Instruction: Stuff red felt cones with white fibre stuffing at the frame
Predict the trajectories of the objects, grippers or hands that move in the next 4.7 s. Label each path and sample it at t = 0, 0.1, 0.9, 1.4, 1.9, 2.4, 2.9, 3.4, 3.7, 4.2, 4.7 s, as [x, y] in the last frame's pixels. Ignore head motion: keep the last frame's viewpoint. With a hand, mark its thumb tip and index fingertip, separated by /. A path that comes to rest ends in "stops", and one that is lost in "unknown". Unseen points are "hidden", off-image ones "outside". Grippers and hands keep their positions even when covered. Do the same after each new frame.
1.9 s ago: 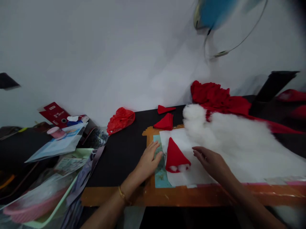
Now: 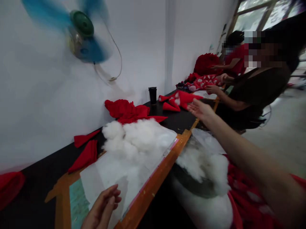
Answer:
red felt cone: [86, 157] [86, 157] [82, 161] [65, 164] [57, 211] [57, 211] [57, 211] [57, 211] [57, 211] [77, 204] [77, 199]
small tuft of white fibre stuffing: hidden hidden hidden hidden [114, 174] [114, 175] [114, 175] [82, 206] [90, 207] hidden hidden
right hand: [189, 104]/[186, 107] [184, 104]/[182, 105] [133, 169]/[124, 167] [142, 159]/[131, 163] [126, 166]/[121, 166] [125, 168]/[120, 169] [121, 172]/[117, 169] [123, 174]/[114, 162] [100, 208]/[89, 211] [114, 187]/[118, 185] [112, 187]/[117, 188]

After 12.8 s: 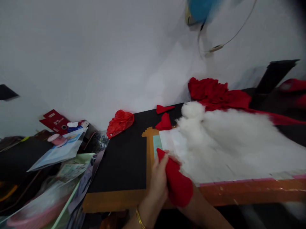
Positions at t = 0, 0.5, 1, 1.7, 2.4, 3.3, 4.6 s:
red felt cone: [176, 179] [161, 149] [158, 143] stops
wad of white fibre stuffing: [190, 132] [188, 128] [188, 146] [172, 143] [176, 143] [181, 146] [181, 148]
left hand: [168, 154]/[167, 153] [173, 147]/[171, 136] [180, 152]/[188, 146] [165, 147]/[168, 147] [173, 146]/[176, 145] [177, 151]/[179, 154] [176, 152]/[179, 153]

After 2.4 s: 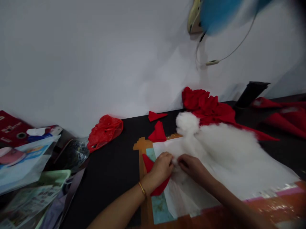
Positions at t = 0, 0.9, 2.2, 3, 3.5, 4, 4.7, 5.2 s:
wad of white fibre stuffing: [175, 163] [182, 168] [183, 172] [184, 162] [183, 165] [185, 167] [192, 167] [185, 163]
left hand: [170, 164]/[173, 161] [175, 169]/[177, 173] [175, 173]/[178, 174] [178, 158]/[177, 148] [167, 158]/[174, 156] [179, 165]/[179, 156] [183, 166]/[180, 157] [173, 159]/[170, 162]
right hand: [183, 161]/[181, 162] [190, 169]/[185, 167] [188, 174]/[176, 164] [189, 157]/[186, 153] [192, 162]/[183, 149] [196, 159]/[188, 158] [196, 162]/[193, 162] [198, 158]/[192, 154]

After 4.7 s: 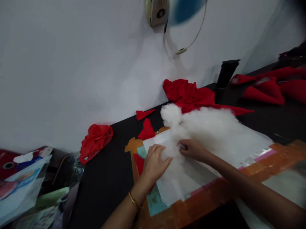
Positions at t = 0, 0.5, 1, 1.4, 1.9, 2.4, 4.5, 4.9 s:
red felt cone: [141, 165] [141, 165] [141, 165] [141, 165] [141, 165] [141, 165] [154, 165] [156, 155]
wad of white fibre stuffing: [175, 157] [169, 155] [170, 154] [169, 165] [172, 162] [171, 163] [165, 171] [173, 179]
left hand: [170, 157]/[166, 150] [161, 153]/[159, 156] [165, 154]/[166, 154] [164, 172]/[164, 161] [160, 164]/[157, 150] [166, 166]/[166, 168] [156, 159]/[156, 160] [170, 170]/[172, 169]
right hand: [183, 150]/[180, 151] [183, 147]/[179, 144] [177, 149]/[176, 148] [177, 170]/[170, 156] [187, 160]/[178, 143] [178, 159]/[178, 164] [167, 168]/[162, 170] [165, 163]/[159, 166]

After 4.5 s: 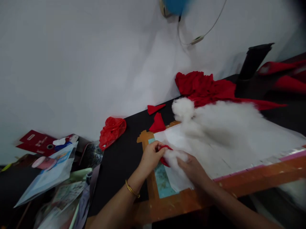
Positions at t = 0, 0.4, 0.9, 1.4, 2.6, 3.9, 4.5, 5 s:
red felt cone: [164, 155] [166, 145] [157, 154] [163, 151] [154, 149] [161, 157] [166, 161] [164, 161]
wad of white fibre stuffing: [175, 160] [182, 167] hidden hidden [165, 151] hidden hidden hidden
left hand: [166, 149]/[166, 150] [180, 159]/[181, 159] [161, 147]/[156, 143] [172, 148]/[164, 143] [155, 142]/[157, 140] [160, 145]/[154, 141] [165, 148]/[158, 143] [150, 145]/[161, 148]
right hand: [176, 157]/[172, 159] [175, 153]/[169, 155] [162, 159]/[159, 159] [165, 156]/[161, 158] [169, 163]/[163, 156] [171, 173]/[166, 173] [164, 166]/[159, 152] [164, 165]/[157, 156]

